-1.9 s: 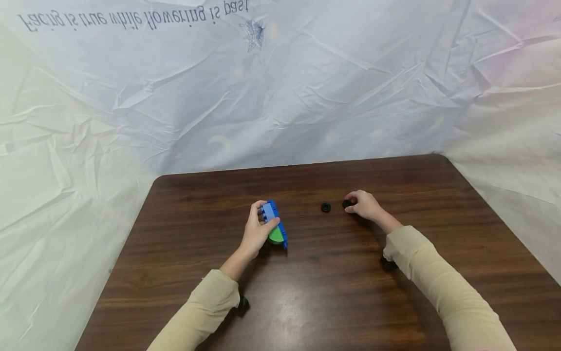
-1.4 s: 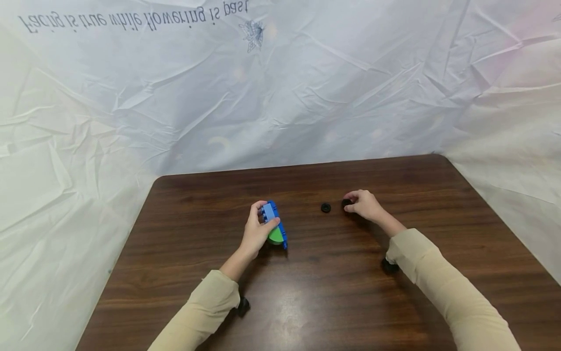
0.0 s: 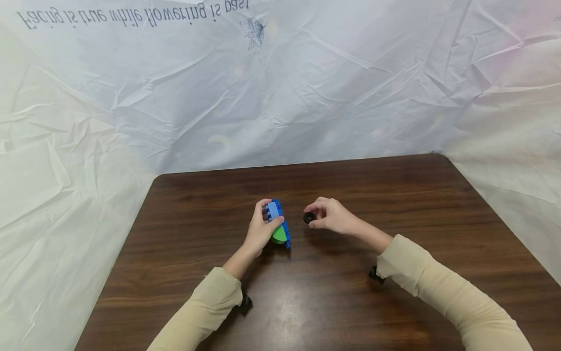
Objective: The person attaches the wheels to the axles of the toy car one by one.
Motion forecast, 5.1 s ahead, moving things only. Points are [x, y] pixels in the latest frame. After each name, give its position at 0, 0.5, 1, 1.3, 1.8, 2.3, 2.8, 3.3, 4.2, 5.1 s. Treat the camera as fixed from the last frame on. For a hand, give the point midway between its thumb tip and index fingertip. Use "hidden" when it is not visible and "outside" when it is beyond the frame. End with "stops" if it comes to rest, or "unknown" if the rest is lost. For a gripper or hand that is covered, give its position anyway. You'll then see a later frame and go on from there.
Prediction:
black toy wheel: [309, 217] [300, 225] [295, 230] [292, 232] [291, 232] [289, 232] [287, 231] [285, 229] [284, 232] [282, 226]
right hand: [309, 220] [299, 228] [293, 233] [291, 235] [290, 236] [288, 236] [285, 234] [283, 232] [282, 235] [281, 229]

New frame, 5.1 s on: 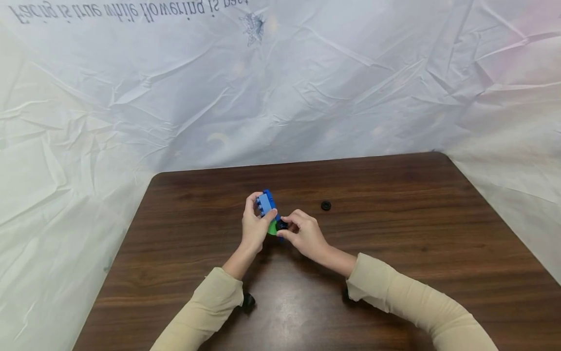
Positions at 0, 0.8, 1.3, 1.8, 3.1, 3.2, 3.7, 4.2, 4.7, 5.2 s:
right hand: [280, 229] [283, 233] [284, 234] [284, 235] [281, 234] [280, 234] [279, 232] [283, 234] [309, 212] [323, 199]

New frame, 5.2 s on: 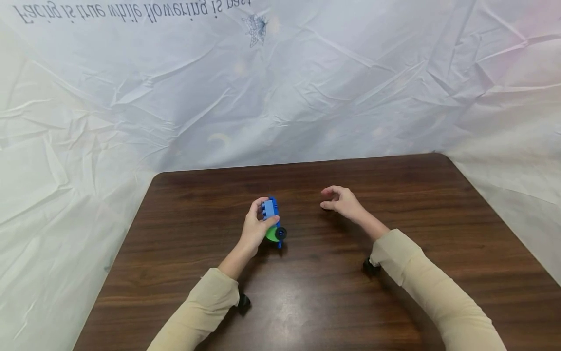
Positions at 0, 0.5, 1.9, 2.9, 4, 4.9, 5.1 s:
blue and green toy block car: [273, 221] [274, 222] [275, 222] [283, 226] [287, 229] stops
black toy wheel: [281, 233] [282, 233] [283, 234] [290, 237] [294, 242] stops
black toy wheel: [326, 205] [326, 205] [325, 206] [315, 205] [298, 212] stops
left hand: [274, 208] [276, 209] [277, 209] [286, 212] [292, 215] stops
right hand: [324, 200] [325, 204] [327, 207] [317, 207] [299, 214] stops

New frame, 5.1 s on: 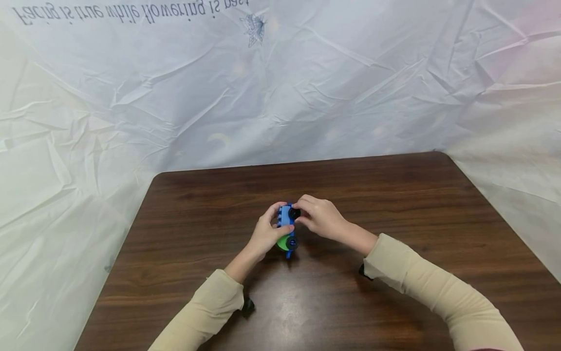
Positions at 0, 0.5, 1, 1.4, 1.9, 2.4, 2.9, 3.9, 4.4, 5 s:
black toy wheel: [292, 243] [287, 244] [285, 242] [286, 242] [285, 244] [285, 243] [283, 243] [277, 254] [277, 254] hidden
black toy wheel: [295, 214] [291, 215] [288, 213] [289, 213] [290, 215] [290, 213] [288, 214] [295, 230] [298, 233] [300, 236]
left hand: [292, 216] [288, 218] [287, 216] [287, 216] [288, 218] [288, 216] [286, 216] [287, 221] [291, 231] [295, 230]
right hand: [296, 217] [291, 217] [288, 215] [288, 216] [290, 219] [290, 217] [290, 217] [295, 224] [300, 227] [304, 228]

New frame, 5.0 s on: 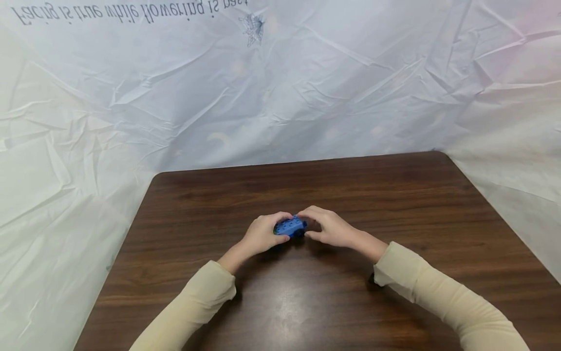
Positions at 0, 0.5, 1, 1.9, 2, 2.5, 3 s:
blue and green toy block car: [284, 231] [292, 229] [292, 230] [295, 221] [296, 220] [300, 212] [300, 202]
black toy wheel: [299, 235] [304, 235] [303, 237] [310, 229] [310, 227] [313, 221] [312, 210]
left hand: [294, 229] [300, 229] [300, 230] [290, 222] [288, 220] [286, 214] [286, 204]
right hand: [303, 227] [305, 225] [305, 227] [311, 220] [313, 219] [317, 212] [315, 199]

